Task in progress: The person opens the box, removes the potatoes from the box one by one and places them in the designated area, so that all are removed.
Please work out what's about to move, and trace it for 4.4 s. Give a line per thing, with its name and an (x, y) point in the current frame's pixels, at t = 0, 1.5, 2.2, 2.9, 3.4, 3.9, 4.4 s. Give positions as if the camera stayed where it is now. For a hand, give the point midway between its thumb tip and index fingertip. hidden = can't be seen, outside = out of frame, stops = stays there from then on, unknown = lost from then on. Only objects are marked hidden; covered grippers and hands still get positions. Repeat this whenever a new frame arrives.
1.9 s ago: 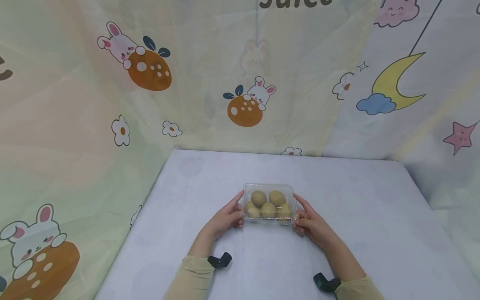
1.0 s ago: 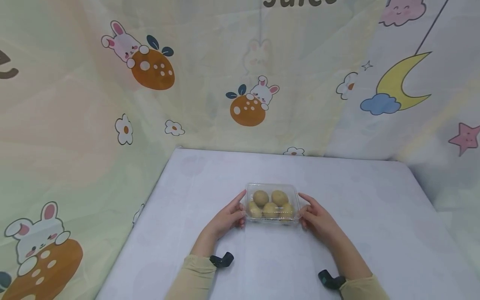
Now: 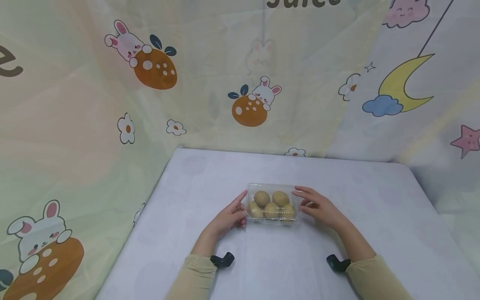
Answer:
clear plastic box with hinged lid: (272, 203) (272, 199) (272, 191) stops
right hand: (297, 201) (297, 188) (296, 177) (297, 173) stops

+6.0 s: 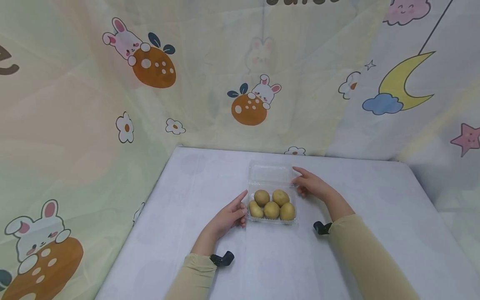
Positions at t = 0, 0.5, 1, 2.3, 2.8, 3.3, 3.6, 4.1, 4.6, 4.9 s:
round brownish potato: (262, 197) (262, 197) (262, 197) (261, 198) (261, 197) (262, 198) (262, 198) (265, 191) (286, 186) (297, 187)
right hand: (296, 174) (296, 171) (275, 187) (262, 196) (262, 198) (262, 199) (262, 199) (265, 193) (287, 186) (298, 186)

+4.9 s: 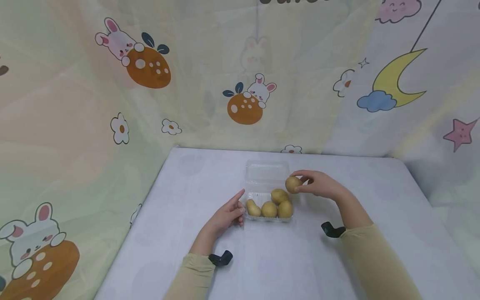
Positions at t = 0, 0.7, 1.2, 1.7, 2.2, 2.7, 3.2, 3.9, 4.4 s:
round brownish potato: (293, 185) (304, 193) (304, 194) (304, 193) (303, 192) (304, 192) (304, 193) hidden hidden
right hand: (294, 184) (305, 192) (305, 193) (305, 192) (306, 191) (306, 190) (298, 184) (280, 191) (281, 193)

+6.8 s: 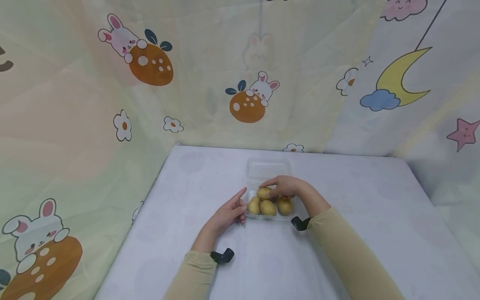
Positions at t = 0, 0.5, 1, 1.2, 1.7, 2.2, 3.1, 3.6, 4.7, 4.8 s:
oval yellow potato: (265, 193) (265, 193) (266, 192) (268, 189) (283, 185) (295, 183) (321, 186) (325, 191) stops
right hand: (264, 194) (265, 194) (266, 192) (268, 190) (284, 185) (296, 184) (323, 186) (328, 190) stops

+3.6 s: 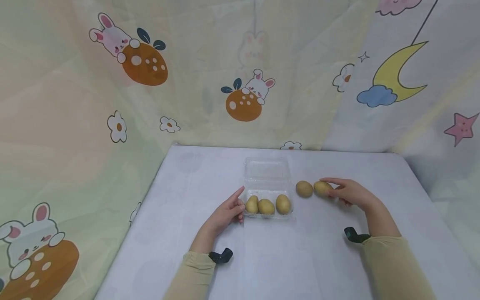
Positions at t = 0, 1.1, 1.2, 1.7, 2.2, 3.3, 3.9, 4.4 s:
oval yellow potato: (283, 204) (283, 204) (283, 204) (283, 204) (283, 204) (283, 204) (276, 196) (275, 195)
right hand: (326, 188) (325, 190) (326, 190) (327, 189) (330, 187) (288, 195) (283, 189) (282, 187)

